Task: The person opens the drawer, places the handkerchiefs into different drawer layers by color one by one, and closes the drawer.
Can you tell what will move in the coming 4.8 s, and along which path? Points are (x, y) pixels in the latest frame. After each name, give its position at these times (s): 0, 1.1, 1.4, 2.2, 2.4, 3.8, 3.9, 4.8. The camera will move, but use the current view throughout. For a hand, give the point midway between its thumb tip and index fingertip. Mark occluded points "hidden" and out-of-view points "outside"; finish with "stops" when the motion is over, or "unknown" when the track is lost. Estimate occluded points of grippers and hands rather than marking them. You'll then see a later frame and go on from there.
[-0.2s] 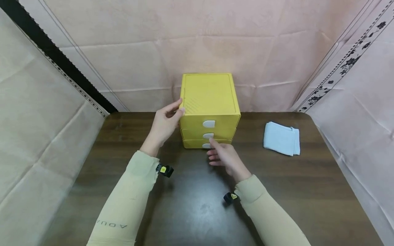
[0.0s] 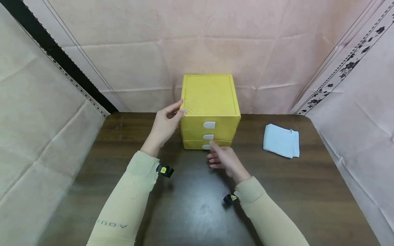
yellow plastic drawer with white handle: (207, 146) (206, 144) (207, 145) (207, 148) (207, 151) (207, 163) stops
right hand: (209, 147) (205, 147) (205, 147) (205, 155) (205, 160) (208, 185) (210, 186) (254, 160)

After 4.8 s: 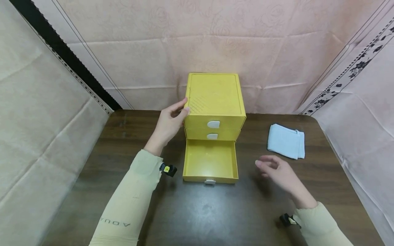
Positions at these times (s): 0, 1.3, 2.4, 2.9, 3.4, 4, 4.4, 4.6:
folded light blue handkerchief: (286, 141) (286, 141) (286, 143) (284, 144) (280, 145) (275, 147) (258, 154) (247, 158)
right hand: (259, 160) (296, 143) (293, 147) (293, 145) unknown

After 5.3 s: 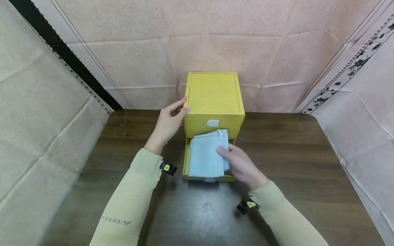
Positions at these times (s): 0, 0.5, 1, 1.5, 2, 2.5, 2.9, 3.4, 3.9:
right hand: (215, 147) (214, 149) (214, 151) (219, 145) (216, 148) (214, 159) (209, 181) (209, 188) (208, 180)

